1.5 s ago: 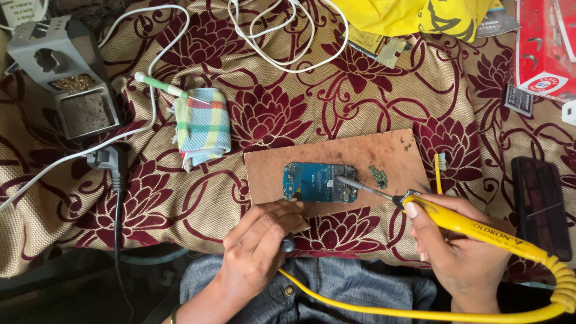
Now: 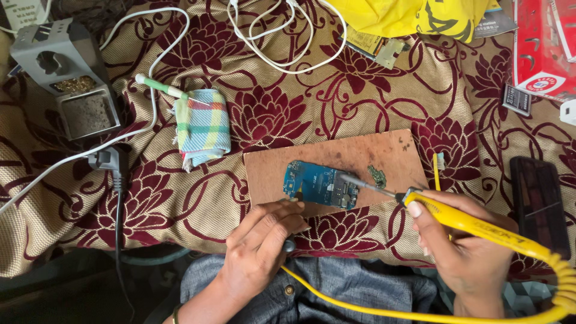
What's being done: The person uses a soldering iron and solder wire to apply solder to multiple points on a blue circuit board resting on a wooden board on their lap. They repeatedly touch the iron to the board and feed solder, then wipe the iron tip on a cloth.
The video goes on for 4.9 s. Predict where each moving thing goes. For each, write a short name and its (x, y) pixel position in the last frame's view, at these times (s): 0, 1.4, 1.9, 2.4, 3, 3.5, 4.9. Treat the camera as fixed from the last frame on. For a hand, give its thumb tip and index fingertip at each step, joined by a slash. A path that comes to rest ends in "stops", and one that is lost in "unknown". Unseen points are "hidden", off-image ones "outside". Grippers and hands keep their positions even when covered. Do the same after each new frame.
yellow soldering iron: (452, 218) (494, 223) (521, 193) (512, 187) (508, 185) (515, 184) (435, 216)
right hand: (416, 210)/(420, 195) (463, 208)/(472, 195) (490, 178)/(501, 171) (478, 173)/(490, 167) (473, 173)/(486, 166) (485, 169)/(494, 164) (406, 211)/(407, 196)

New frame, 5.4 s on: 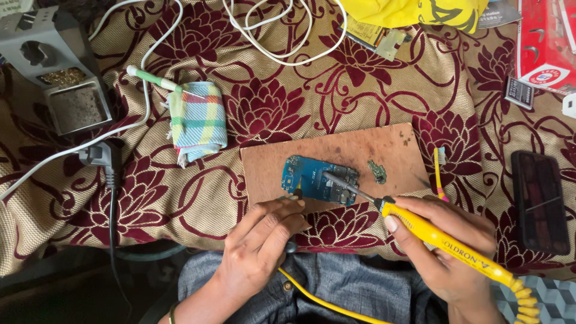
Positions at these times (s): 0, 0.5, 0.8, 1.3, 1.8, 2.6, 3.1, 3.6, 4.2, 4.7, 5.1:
yellow soldering iron: (423, 230) (427, 223) (433, 221) (421, 226) (430, 222) (447, 224) (447, 224) (451, 222) (434, 225) (424, 225) (427, 222)
right hand: (395, 216)/(400, 198) (398, 209)/(407, 193) (402, 207)/(410, 190) (394, 214)/(399, 196) (403, 207)/(410, 191) (417, 206)/(428, 192) (416, 207)/(427, 193) (421, 207)/(430, 193) (405, 209)/(413, 193) (397, 210)/(406, 194) (398, 209)/(404, 193)

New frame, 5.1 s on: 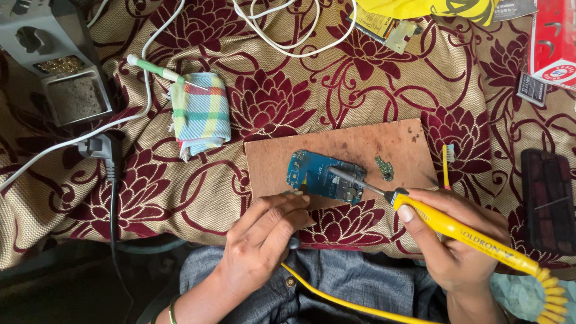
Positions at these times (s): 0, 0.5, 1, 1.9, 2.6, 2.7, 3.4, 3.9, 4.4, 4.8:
yellow soldering iron: (436, 220) (454, 208) (444, 216) (444, 223) (426, 234) (426, 234) (439, 230) (413, 253) (497, 205) (454, 215)
right hand: (406, 206)/(413, 190) (421, 197)/(426, 185) (411, 206)/(416, 191) (416, 204)/(425, 187) (401, 215)/(407, 201) (401, 216)/(407, 201) (410, 214)/(417, 200) (390, 232)/(398, 214) (474, 197)/(473, 192) (422, 201)/(429, 191)

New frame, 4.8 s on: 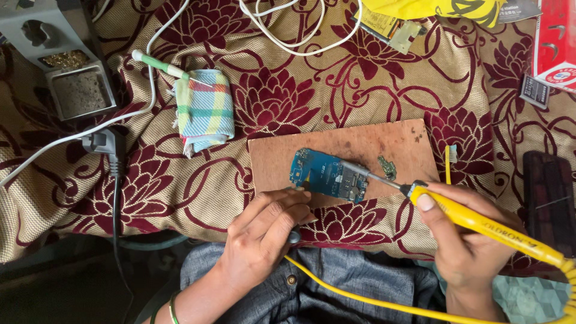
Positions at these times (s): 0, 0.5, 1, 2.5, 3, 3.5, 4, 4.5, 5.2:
yellow soldering iron: (457, 214) (459, 221) (491, 264) (466, 258) (465, 258) (472, 259) (460, 263) (450, 262) (456, 264)
right hand: (425, 201)/(432, 191) (431, 205)/(441, 189) (474, 243)/(482, 231) (447, 236)/(455, 225) (445, 232)/(454, 221) (454, 234)/(461, 223) (440, 238)/(448, 226) (433, 238)/(443, 227) (436, 242)/(447, 230)

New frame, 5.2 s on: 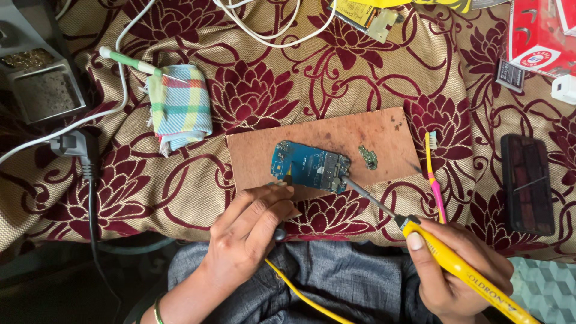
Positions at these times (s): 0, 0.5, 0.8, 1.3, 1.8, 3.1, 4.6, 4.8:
right hand: (418, 231)/(428, 218) (424, 237)/(433, 229) (421, 239)/(430, 230) (411, 244)/(415, 240) (417, 243)/(426, 234) (420, 238)/(429, 230) (416, 221)/(426, 210) (414, 218)/(425, 207)

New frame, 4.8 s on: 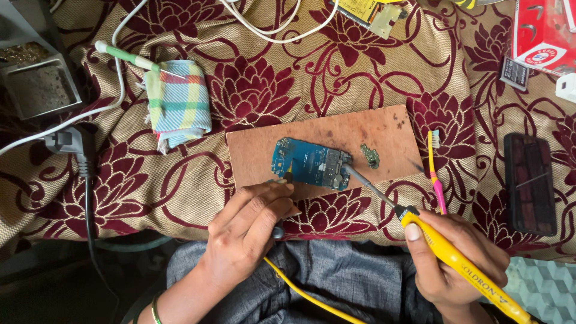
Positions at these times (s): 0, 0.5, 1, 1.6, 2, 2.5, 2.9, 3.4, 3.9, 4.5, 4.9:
yellow soldering iron: (436, 243) (440, 244) (430, 245) (432, 227) (429, 231) (433, 230) (475, 223) (472, 225) (467, 226) (455, 230) (455, 231)
right hand: (416, 217)/(426, 206) (419, 220)/(430, 210) (411, 221)/(421, 209) (413, 206)/(425, 198) (404, 206)/(417, 195) (411, 209)/(424, 198) (452, 199)/(461, 193) (449, 203)/(455, 197) (442, 205)/(450, 197) (431, 207)/(438, 200) (431, 208)/(438, 201)

